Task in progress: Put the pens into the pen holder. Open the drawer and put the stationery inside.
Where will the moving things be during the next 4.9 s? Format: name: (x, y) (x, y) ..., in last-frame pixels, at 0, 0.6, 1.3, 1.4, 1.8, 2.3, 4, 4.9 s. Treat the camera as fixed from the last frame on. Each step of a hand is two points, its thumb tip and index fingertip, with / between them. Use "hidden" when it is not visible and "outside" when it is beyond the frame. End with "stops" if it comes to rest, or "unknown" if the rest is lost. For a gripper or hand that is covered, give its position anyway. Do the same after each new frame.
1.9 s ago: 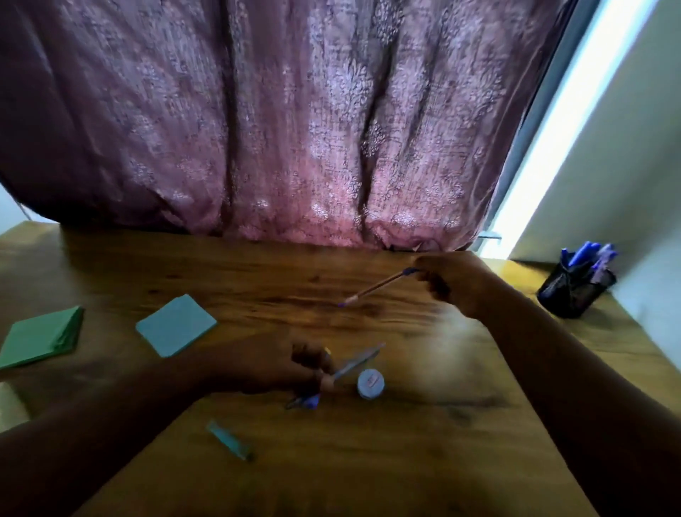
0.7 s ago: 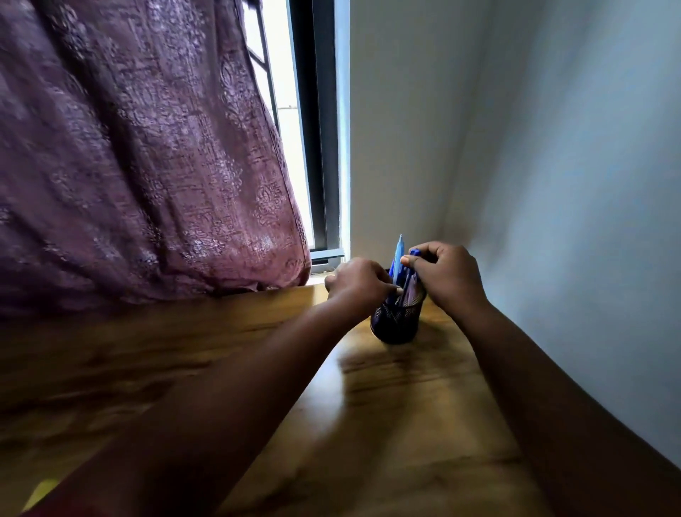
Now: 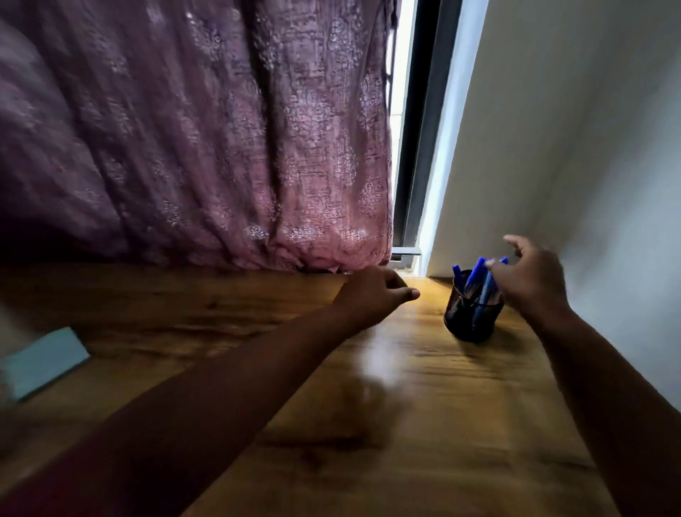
wooden desk drawer: hidden (79, 516) (79, 516) (79, 516) (60, 501) outside outside outside
left hand: (418, 293)/(405, 298) outside outside outside outside outside unknown
right hand: (491, 262)/(505, 236) (21, 428)/(25, 424) outside outside outside outside unknown

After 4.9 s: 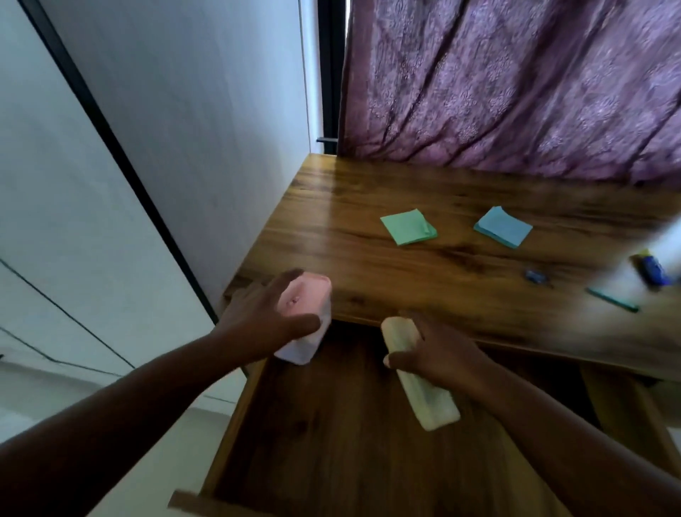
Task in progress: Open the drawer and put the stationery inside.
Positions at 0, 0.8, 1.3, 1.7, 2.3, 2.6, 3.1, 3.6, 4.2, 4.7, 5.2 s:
clear box with pink lid: (303, 314) (286, 429) (280, 438) stops
pale yellow pencil case: (419, 373) (333, 454) (333, 430) stops
green sticky note pad: (409, 227) (409, 227) (409, 227) (411, 224) (407, 252) (397, 299) (410, 389) (380, 462) (378, 457) stops
blue sticky note pad: (503, 227) (503, 227) (503, 227) (503, 227) (475, 240) (466, 292) (456, 408) (438, 477) (443, 484) stops
small blue sharpener: (535, 277) (535, 277) (535, 277) (535, 277) (535, 277) (535, 277) (535, 277) (535, 277) (535, 277) (533, 290) (530, 302)
slim teal cutter: (613, 300) (613, 300) (613, 300) (613, 300) (613, 300) (613, 300) (613, 300) (613, 300) (613, 300) (610, 306) (607, 314)
left hand: (320, 323)/(301, 268) (311, 461)/(290, 382) (396, 317)/(381, 294) (447, 244)/(418, 215) (441, 293)/(412, 249) (420, 369)/(403, 295) (400, 425)/(413, 392) (370, 513)/(382, 472) (471, 429)/(462, 402) (548, 280)/(546, 252) (532, 302)/(530, 298)
right hand: (382, 359)/(403, 307) (315, 412)/(337, 381) (419, 327)/(423, 333) (509, 250)/(518, 240) (450, 267)/(470, 241) (444, 348)/(461, 297) (472, 432)/(456, 421) (450, 515)/outside (508, 439)/(488, 416) (608, 310)/(598, 275) (613, 319)/(596, 303)

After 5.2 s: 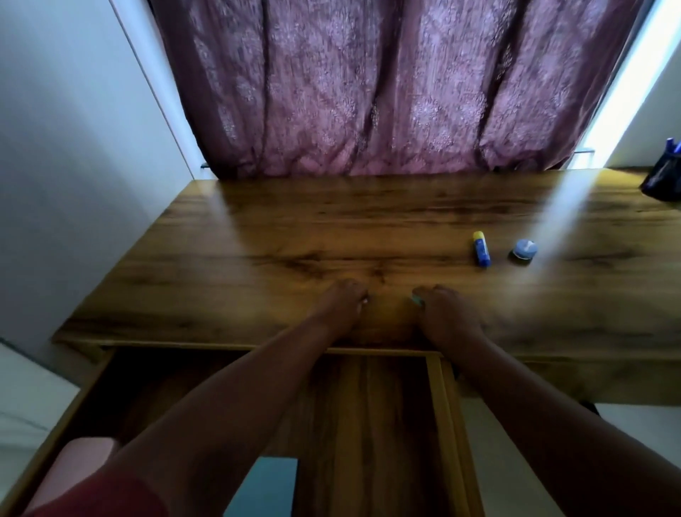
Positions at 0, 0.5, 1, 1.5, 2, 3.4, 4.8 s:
wooden desk drawer: (282, 432) (282, 432) (282, 432) (282, 432) (282, 432) (282, 432) (267, 414)
small blue sharpener: (362, 301) (298, 478) (315, 486) hidden hidden hidden hidden
slim teal cutter: (421, 302) (362, 485) (365, 478) hidden hidden hidden hidden
blue glue stick with yellow cap: (481, 249) (481, 249) (481, 249) (481, 249) (476, 243) (368, 505) (369, 394)
small round blue tin: (524, 250) (524, 250) (524, 250) (524, 250) (518, 252) outside (385, 393)
left hand: (360, 300)/(364, 296) (311, 487)/(319, 463) (332, 500)/(332, 482) (493, 293)/(488, 262) (496, 264)/(486, 243) outside/(398, 503) (264, 420)/(248, 351)
right hand: (419, 307)/(411, 293) (347, 503)/(347, 459) (346, 481)/(355, 459) (516, 292)/(514, 274) (515, 256)/(513, 237) outside/(385, 478) (360, 434)/(383, 361)

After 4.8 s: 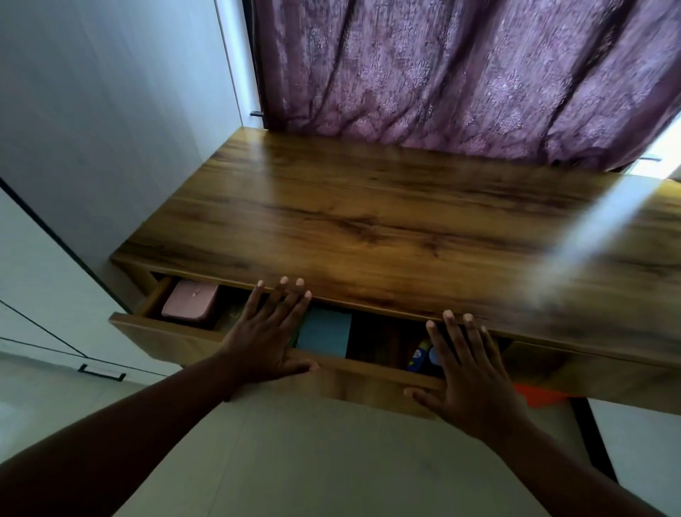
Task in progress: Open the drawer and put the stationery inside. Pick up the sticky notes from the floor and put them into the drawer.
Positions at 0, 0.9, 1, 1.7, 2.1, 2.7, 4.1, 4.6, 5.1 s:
wooden desk drawer: (325, 357) (337, 327) (338, 327) (337, 308) stops
left hand: (317, 364)/(301, 299) (330, 310)/(315, 284) (334, 317)/(326, 291) outside outside unknown
right hand: (408, 389)/(434, 328) (413, 336)/(435, 303) (418, 344)/(436, 303) outside outside unknown

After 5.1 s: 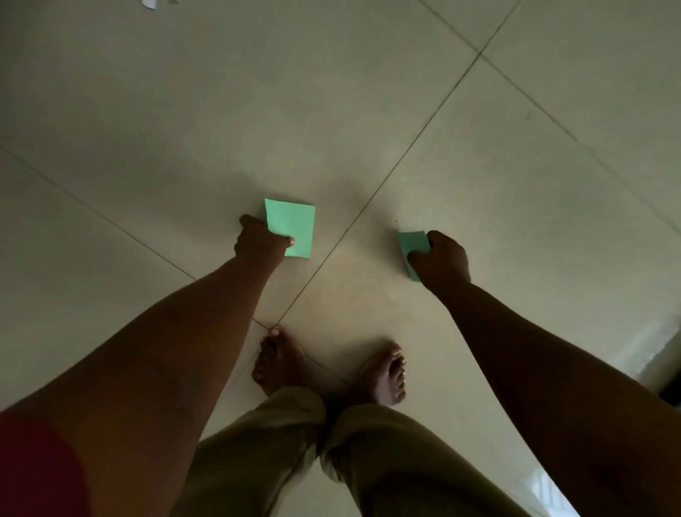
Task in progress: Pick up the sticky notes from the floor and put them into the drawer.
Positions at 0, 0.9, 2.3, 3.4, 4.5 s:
green sticky note pad: (289, 228) outside hidden hidden hidden
green sticky note pad: (416, 254) (169, 471) hidden hidden hidden
left hand: (295, 241)/(262, 229) outside unknown
right hand: (413, 255)/(419, 253) outside/(91, 395) unknown

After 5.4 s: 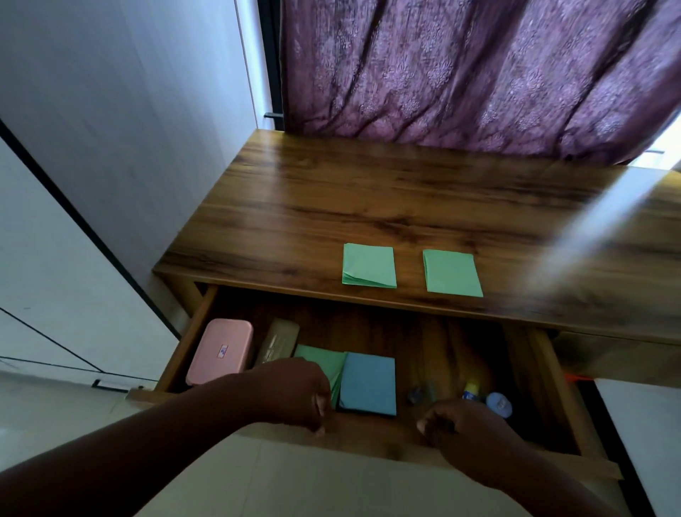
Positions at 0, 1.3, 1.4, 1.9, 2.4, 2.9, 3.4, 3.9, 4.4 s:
wooden desk drawer: (367, 378) (374, 395) (374, 395) (374, 395) (374, 395) (367, 408) (372, 387) (374, 356) (373, 335)
green sticky note pad: (369, 265) (367, 326) (367, 353) (349, 344) (347, 348) (344, 350) (344, 350) hidden hidden
green sticky note pad: (452, 273) (446, 333) (436, 357) (410, 340) (408, 341) (400, 343) (400, 343) hidden hidden
left hand: (326, 428)/(327, 415) (351, 348)/(366, 318) (344, 376)/(366, 344) (342, 356)/(356, 331) (363, 388)/(356, 338) outside/(321, 443) (342, 455)/(330, 371) (350, 362)/(332, 294) (354, 328)/(332, 279)
right hand: (415, 424)/(420, 436) (442, 372)/(427, 329) (437, 401)/(418, 342) (397, 359)/(390, 336) (393, 389)/(387, 344) (426, 491)/(411, 449) (400, 462)/(412, 394) (397, 377)/(418, 311) (399, 342)/(423, 289)

